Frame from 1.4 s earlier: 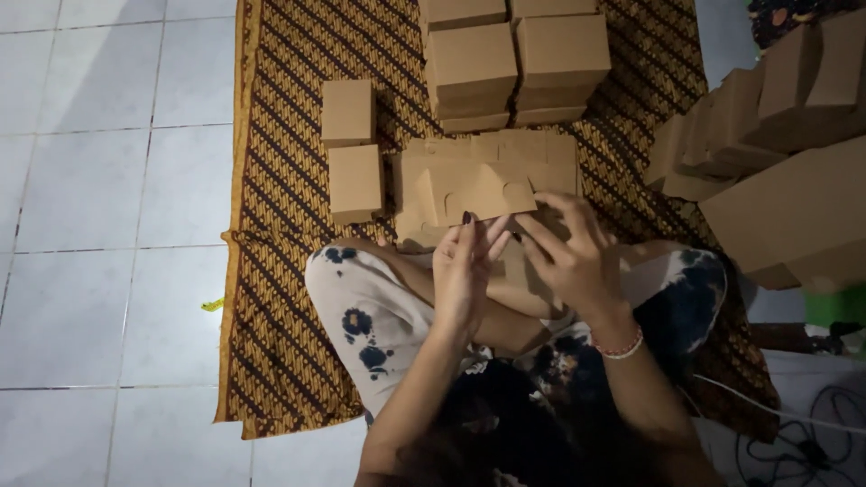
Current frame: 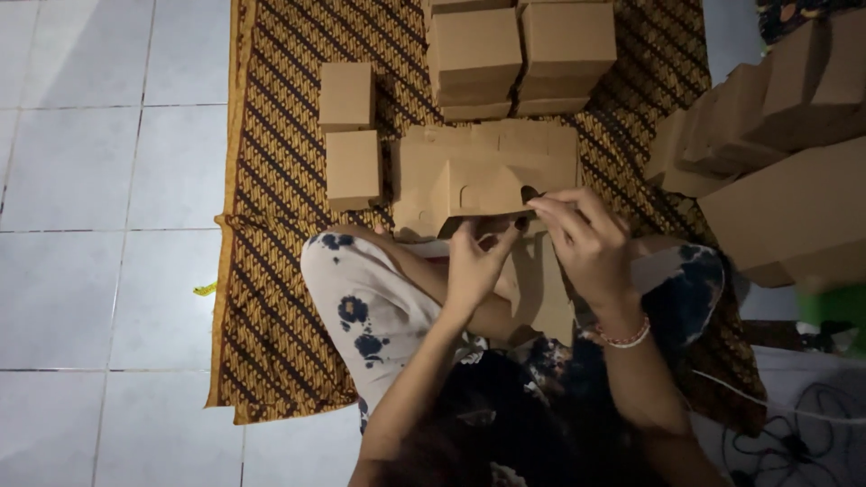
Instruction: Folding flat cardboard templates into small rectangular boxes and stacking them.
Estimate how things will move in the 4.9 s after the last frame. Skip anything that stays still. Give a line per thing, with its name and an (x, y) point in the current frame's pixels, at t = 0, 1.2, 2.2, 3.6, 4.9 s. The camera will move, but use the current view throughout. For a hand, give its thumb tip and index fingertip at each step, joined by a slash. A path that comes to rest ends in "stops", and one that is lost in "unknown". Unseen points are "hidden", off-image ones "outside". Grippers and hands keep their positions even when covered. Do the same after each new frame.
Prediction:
brown cardboard box with hinged lid: (498, 216) (496, 221) (503, 221) (481, 209) (498, 227)
left hand: (519, 230)/(491, 205) (512, 218)/(506, 209) (513, 236)/(504, 213) (479, 192)/(477, 240) (505, 227)/(493, 211)
right hand: (540, 201)/(532, 198) (533, 207)/(526, 206) (535, 214)/(534, 214) (518, 270)/(539, 260) (540, 213)/(548, 218)

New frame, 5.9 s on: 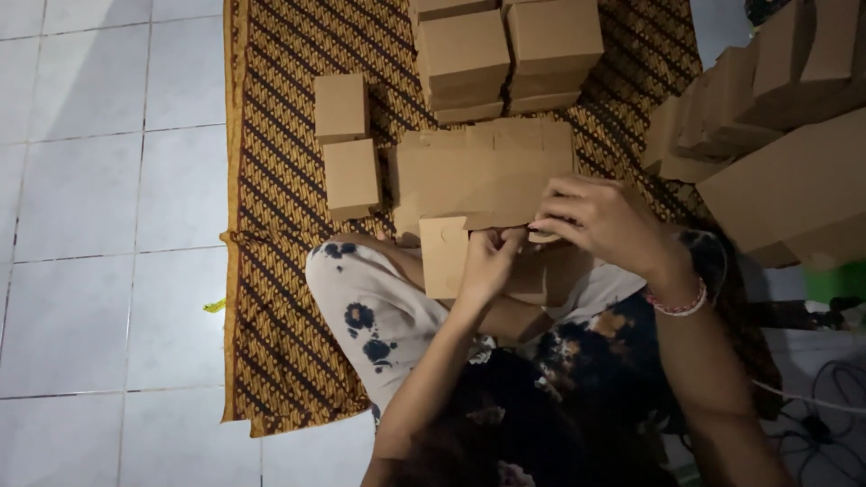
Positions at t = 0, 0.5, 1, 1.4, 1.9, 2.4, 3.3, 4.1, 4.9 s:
brown cardboard box with hinged lid: (490, 250) (484, 245) (482, 239) (479, 238) (487, 243) (490, 240) (495, 235) (490, 232) (497, 208)
left hand: (523, 231)/(528, 249) (514, 228)/(525, 242) (518, 230)/(524, 240) (509, 234)/(512, 251) (517, 233)/(520, 246) (524, 238)/(525, 227) (530, 234)/(528, 235) (525, 231)/(524, 230) (458, 203)/(446, 224)
right hand: (535, 220)/(546, 218) (532, 218)/(539, 215) (528, 223)/(533, 217) (524, 225)/(526, 221) (526, 224)/(523, 215) (529, 217)/(533, 208) (532, 221)/(536, 215) (536, 211)/(546, 212) (625, 177)/(635, 148)

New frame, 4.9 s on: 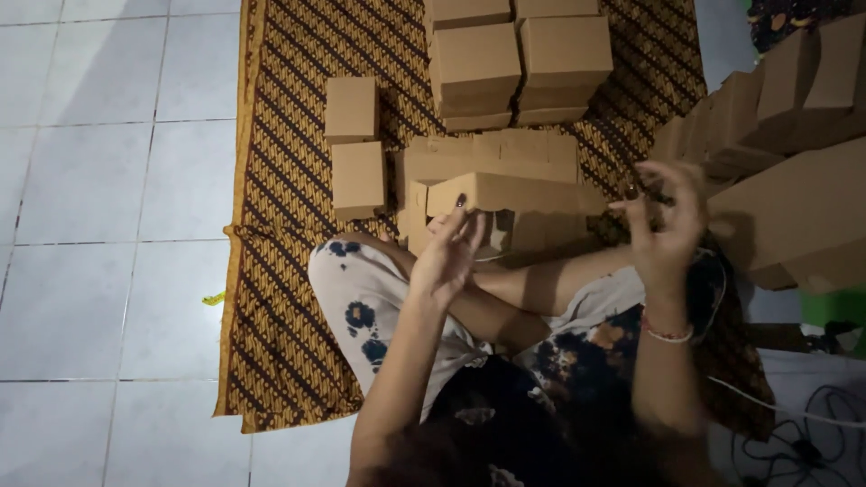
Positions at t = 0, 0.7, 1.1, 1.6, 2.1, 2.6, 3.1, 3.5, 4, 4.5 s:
brown cardboard box with hinged lid: (498, 214) (518, 214) (518, 221) (522, 223) (523, 221) (516, 217) stops
left hand: (459, 206)/(447, 227) (434, 210)/(437, 208) (428, 207)/(467, 204) (530, 218)/(539, 229) (528, 225)/(516, 214) (526, 219)/(522, 200) (531, 226)/(528, 202) (534, 223)/(531, 202) (540, 225)/(529, 197) (548, 229)/(533, 197)
right hand: (625, 188)/(636, 161) (594, 191)/(600, 189) (599, 193)/(590, 191) (578, 201)/(574, 200) (572, 199)/(574, 198) (553, 201)/(558, 202) (555, 202)/(561, 204) (551, 208)/(556, 205) (560, 205)/(560, 206) (556, 207)/(552, 203)

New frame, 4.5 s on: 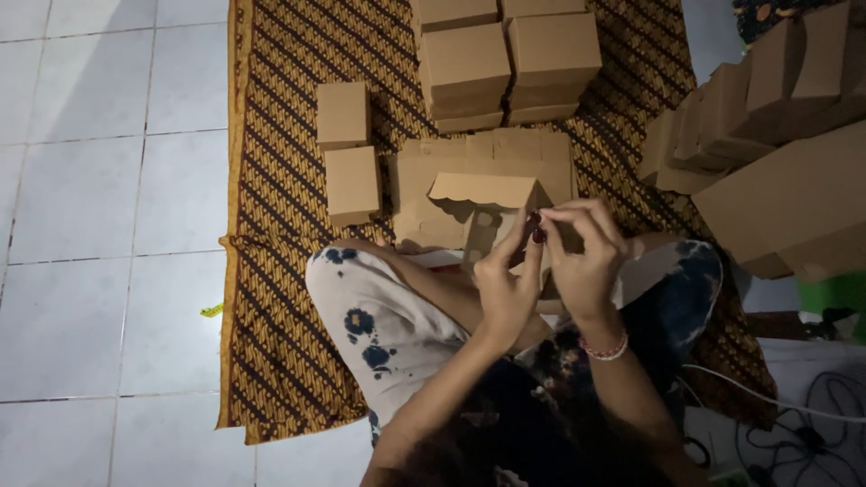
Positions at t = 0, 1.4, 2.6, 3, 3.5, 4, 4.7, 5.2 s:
brown cardboard box with hinged lid: (503, 227) (516, 207) (514, 167) (521, 165) (513, 167) (496, 176) (494, 186) (470, 199)
left hand: (536, 236)/(520, 204) (380, 232)/(387, 204) (529, 234)/(533, 221) (539, 235)/(538, 213) (409, 232)/(379, 197) (395, 228)/(438, 210) (421, 224)/(450, 215) (425, 213)/(456, 202)
right hand: (544, 212)/(540, 209) (614, 179)/(608, 134) (614, 179)/(624, 121) (620, 179)/(646, 122) (621, 181)/(662, 119) (593, 194)/(620, 129) (588, 202)/(584, 149) (546, 220)/(520, 185)

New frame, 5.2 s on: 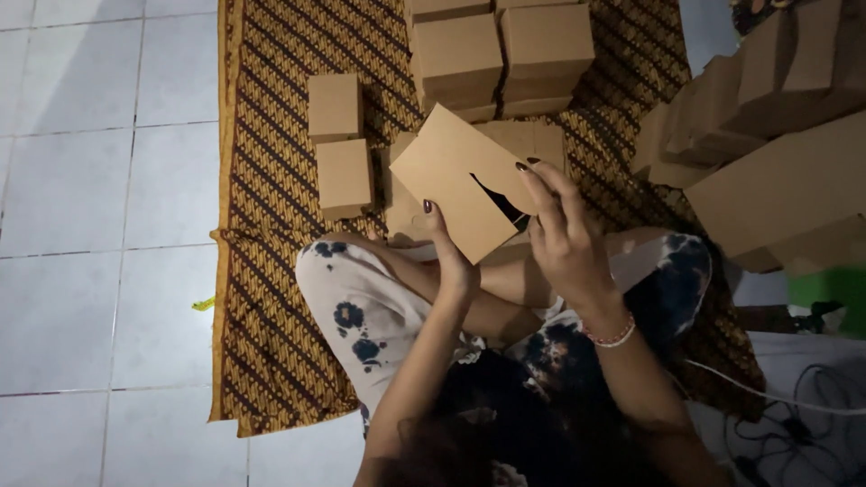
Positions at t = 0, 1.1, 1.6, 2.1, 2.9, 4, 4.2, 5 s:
brown cardboard box with hinged lid: (467, 183) (472, 184) (477, 208) (473, 188) outside outside outside outside
left hand: (423, 197)/(453, 188) (458, 210)/(454, 195) (405, 200)/(410, 165) (438, 209)/(416, 168) (472, 224)/(471, 223) (477, 212)/(469, 217) (476, 212)/(470, 218) (472, 230)/(470, 226)
right hand: (543, 201)/(518, 165) (519, 228)/(524, 178) (521, 250)/(502, 231) (518, 218)/(533, 188) outside outside outside (540, 191)/(551, 188)

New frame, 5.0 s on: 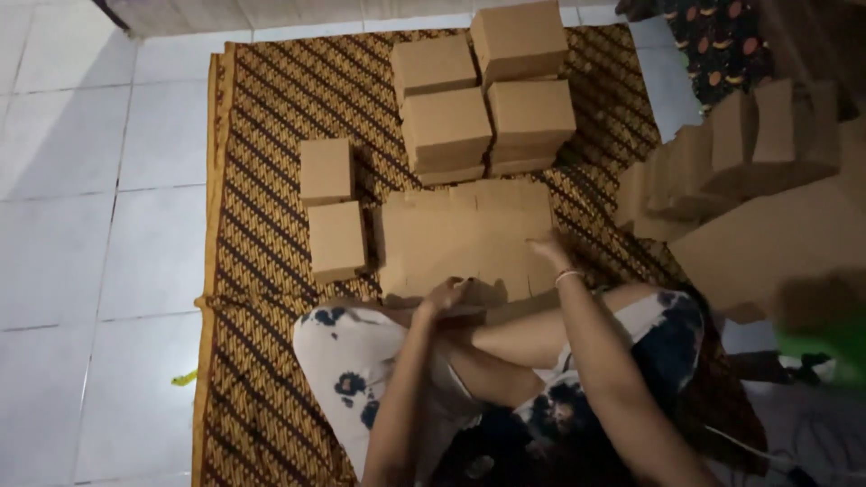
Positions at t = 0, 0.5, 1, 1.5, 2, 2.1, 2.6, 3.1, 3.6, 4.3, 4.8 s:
flat die-cut cardboard template: (468, 245) (470, 245) (470, 244) (476, 243) (475, 245) (473, 258) (491, 278) (522, 293) (517, 271) (496, 259) (484, 258)
left hand: (464, 283)/(460, 278) (468, 282)/(456, 284) (469, 284)/(458, 285) (466, 282)/(454, 279) (492, 297)/(452, 253) (524, 293)/(457, 247) (477, 323)/(482, 286) (472, 321)/(489, 271) (512, 291)/(493, 323) (512, 292)/(512, 274) (515, 292)/(529, 274)
right hand: (526, 240)/(536, 236) (535, 248)/(555, 243) (546, 234)/(554, 232) (557, 223)/(558, 217) (534, 249)/(535, 227) (522, 265)/(518, 246) (555, 261)/(550, 229) (575, 246)/(571, 246) (581, 242)/(577, 247) (578, 249)/(576, 251) (559, 264)/(563, 268)

